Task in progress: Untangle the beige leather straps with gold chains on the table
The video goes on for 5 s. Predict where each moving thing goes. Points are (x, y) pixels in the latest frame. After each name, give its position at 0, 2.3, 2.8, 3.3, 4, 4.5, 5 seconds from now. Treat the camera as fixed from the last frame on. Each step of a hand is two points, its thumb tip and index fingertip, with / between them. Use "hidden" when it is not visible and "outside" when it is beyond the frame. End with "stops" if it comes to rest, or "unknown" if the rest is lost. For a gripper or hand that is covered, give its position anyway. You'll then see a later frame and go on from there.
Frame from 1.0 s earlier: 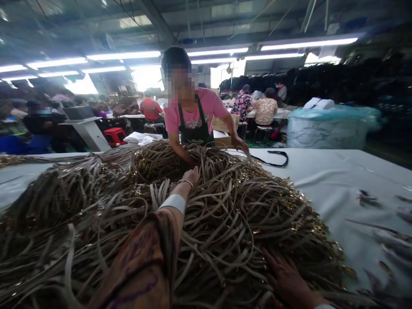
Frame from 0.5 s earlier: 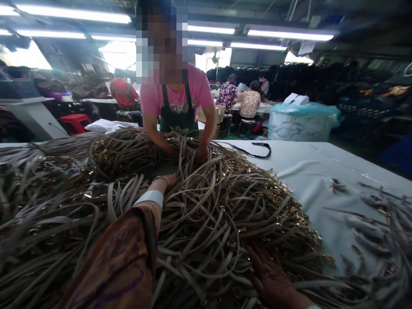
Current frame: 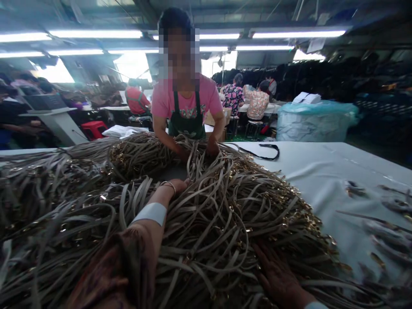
bunch of beige leather straps with gold clasps: (203, 210) (210, 225) (209, 243) (207, 245) (206, 249) (214, 262) (207, 245)
left hand: (191, 183)/(185, 184) (196, 201)/(191, 198) (204, 228)/(190, 235) (198, 229)/(189, 229) (196, 240)/(193, 236) (200, 257)/(200, 262) (197, 252)/(196, 263)
right hand: (259, 271)/(252, 246) (261, 263)/(253, 242) (261, 266)/(254, 242) (215, 223)/(204, 204) (184, 225)/(192, 222) (190, 248)/(199, 251) (198, 198)/(195, 191)

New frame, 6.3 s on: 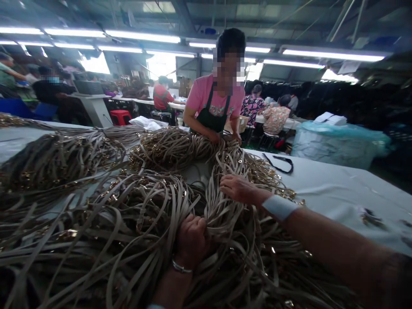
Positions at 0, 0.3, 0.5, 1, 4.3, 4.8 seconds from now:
bunch of beige leather straps with gold clasps: (219, 225) (221, 227) (222, 228) (218, 234) (253, 244) (246, 246)
left hand: (208, 229)/(206, 233) (210, 229)/(207, 235) (211, 230)/(207, 235) (209, 231)/(206, 237) (244, 214)/(241, 208) (237, 227)/(236, 221)
right hand: (221, 192)/(224, 193) (212, 195)/(216, 195) (216, 195)/(222, 198) (226, 218)/(228, 216) (264, 268)/(265, 279) (233, 203)/(234, 207)

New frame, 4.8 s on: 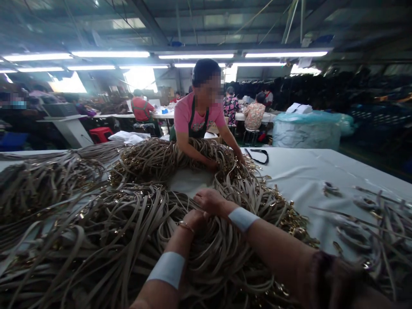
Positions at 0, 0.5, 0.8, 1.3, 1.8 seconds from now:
left hand: (208, 221)/(208, 217) (204, 211)/(203, 219) (203, 210)/(202, 223) (203, 208)/(201, 221) (193, 228)/(190, 233)
right hand: (195, 200)/(199, 204) (210, 198)/(212, 194) (224, 206)/(232, 208) (232, 211)/(234, 213) (232, 215)/(233, 215)

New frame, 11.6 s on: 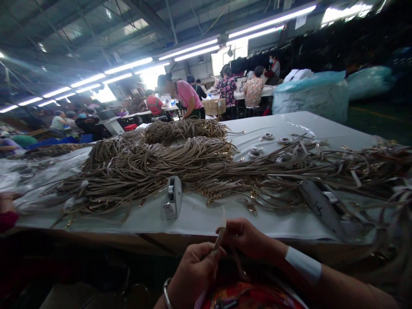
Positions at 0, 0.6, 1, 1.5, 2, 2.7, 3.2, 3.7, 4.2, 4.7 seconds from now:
single beige leather strap with gold clasps: (222, 236) (221, 235) (229, 235) (216, 248) (220, 246) (219, 249) (222, 248) (229, 239) (236, 231) (234, 244)
left hand: (222, 250)/(225, 261) (209, 259)/(212, 276) (223, 243)/(226, 228) (206, 230)/(212, 246) (215, 250)/(210, 269) (215, 235)/(210, 247) (217, 231)/(215, 245) unknown
right hand: (219, 240)/(219, 245) (226, 244)/(221, 241) (221, 253)/(217, 253) (226, 246)/(225, 246) (226, 247)/(223, 247) (224, 249)/(221, 247) (224, 248)/(220, 247) unknown

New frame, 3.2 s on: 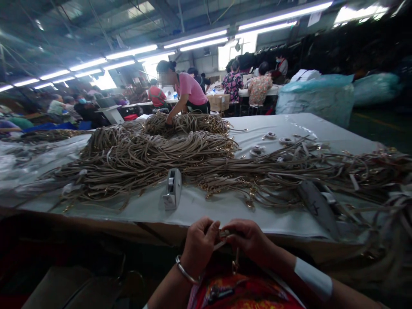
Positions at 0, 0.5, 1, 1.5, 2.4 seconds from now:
single beige leather strap with gold clasps: (223, 238) (231, 230) (239, 223) (236, 235) (239, 237)

